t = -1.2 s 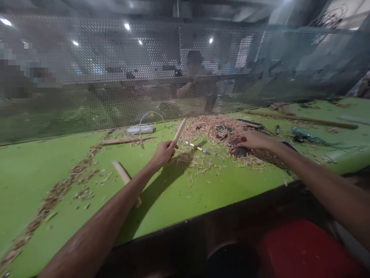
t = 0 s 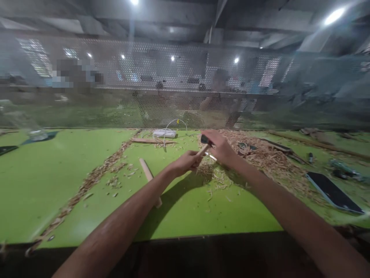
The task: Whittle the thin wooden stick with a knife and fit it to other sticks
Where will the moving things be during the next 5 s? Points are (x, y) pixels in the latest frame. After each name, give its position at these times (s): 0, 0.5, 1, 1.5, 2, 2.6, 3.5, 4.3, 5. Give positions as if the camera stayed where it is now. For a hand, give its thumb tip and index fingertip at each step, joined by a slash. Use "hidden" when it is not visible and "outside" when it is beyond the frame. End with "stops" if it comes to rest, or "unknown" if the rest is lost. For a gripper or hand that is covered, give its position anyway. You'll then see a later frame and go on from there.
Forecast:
light wooden stick: (200, 154) (192, 158) (195, 161) (194, 160) (192, 160) (193, 162) (190, 160) (187, 160) (190, 162)
dark teal sandpaper piece: (206, 140) (200, 157) (202, 155) (205, 153) hidden hidden hidden (205, 156) (204, 157)
left hand: (206, 156)/(202, 160) (197, 158)/(193, 164) (195, 160)/(190, 166) (193, 160)/(189, 167) (192, 159)/(189, 164) (190, 161)/(188, 165) (189, 161)/(186, 164) (187, 163)/(183, 169) (186, 164)/(184, 168)
right hand: (209, 145)/(199, 130) (203, 157)/(195, 152) unknown

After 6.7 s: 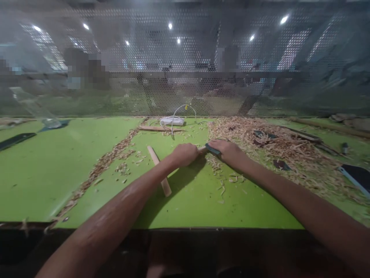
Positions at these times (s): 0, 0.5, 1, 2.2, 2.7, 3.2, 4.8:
dark teal sandpaper piece: (213, 149) (209, 150) (212, 149) (217, 144) (222, 142) (219, 146) (219, 144)

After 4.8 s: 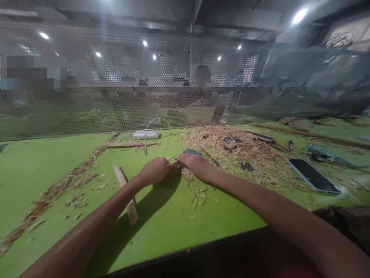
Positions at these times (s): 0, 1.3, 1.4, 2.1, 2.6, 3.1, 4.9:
left hand: (175, 164)/(167, 176) (171, 166)/(165, 175) (171, 167)/(166, 174) (171, 166)/(166, 175) (173, 165)/(166, 174) (173, 166)/(167, 174) (167, 166)/(170, 167)

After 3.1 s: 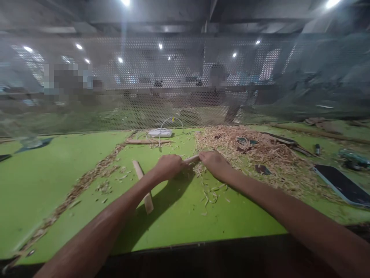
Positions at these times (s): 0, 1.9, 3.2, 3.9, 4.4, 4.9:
light wooden stick: (188, 161) (186, 159) (196, 154) (186, 144) (184, 149) (186, 146)
left hand: (184, 163)/(178, 171) (178, 163)/(181, 164) (187, 160)/(187, 159) (175, 150)/(175, 148) (171, 151)/(172, 149) (178, 153)/(175, 157)

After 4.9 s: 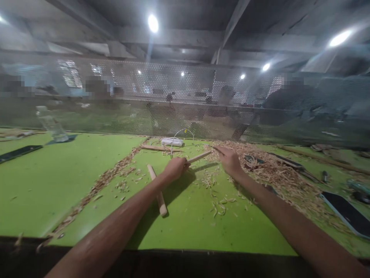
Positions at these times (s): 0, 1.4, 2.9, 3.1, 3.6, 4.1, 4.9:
light wooden stick: (195, 158) (199, 163) (194, 163) (193, 164) (195, 163) (197, 161) (196, 166)
left hand: (188, 164)/(185, 168) (194, 172)/(195, 172) (183, 155)/(182, 162) (184, 156)/(181, 164) (193, 165)/(189, 166) (188, 163)/(188, 163) (190, 166)/(189, 168)
right hand: (217, 152)/(210, 147) (206, 152)/(200, 147) (201, 162)/(200, 167) (202, 161)/(204, 167) (197, 162)/(197, 160) (207, 159)/(204, 158) (199, 168)/(203, 172)

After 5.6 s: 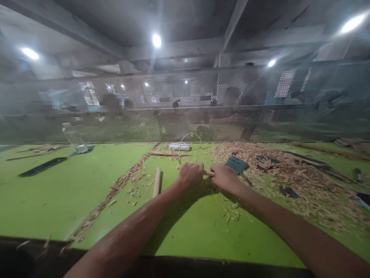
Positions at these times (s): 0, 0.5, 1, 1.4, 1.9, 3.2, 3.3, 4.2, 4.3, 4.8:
light wooden stick: (207, 173) (205, 174) (208, 172) (203, 171) (202, 172) (202, 171) (203, 169) (204, 161) (208, 161) (224, 143)
light wooden stick: (156, 193) (156, 193) (156, 193) (156, 193) (156, 193) (156, 193) (156, 193) (156, 193) (153, 197) (189, 155)
left hand: (201, 169)/(197, 171) (202, 170)/(198, 173) (202, 172)/(203, 174) (197, 165)/(197, 167) (198, 165)/(196, 167) (196, 163)/(191, 170) (198, 163)/(192, 169) (163, 182)/(151, 187) (156, 191)/(144, 196) (179, 164)/(178, 167)
right hand: (211, 177)/(212, 179) (211, 175)/(210, 180) (215, 172)/(214, 174) (214, 174)/(212, 175) (212, 176)/(211, 176) (210, 171)/(209, 174) (211, 170)/(210, 172) (218, 164)/(216, 166) (218, 163)/(216, 164) (222, 158)/(223, 165)

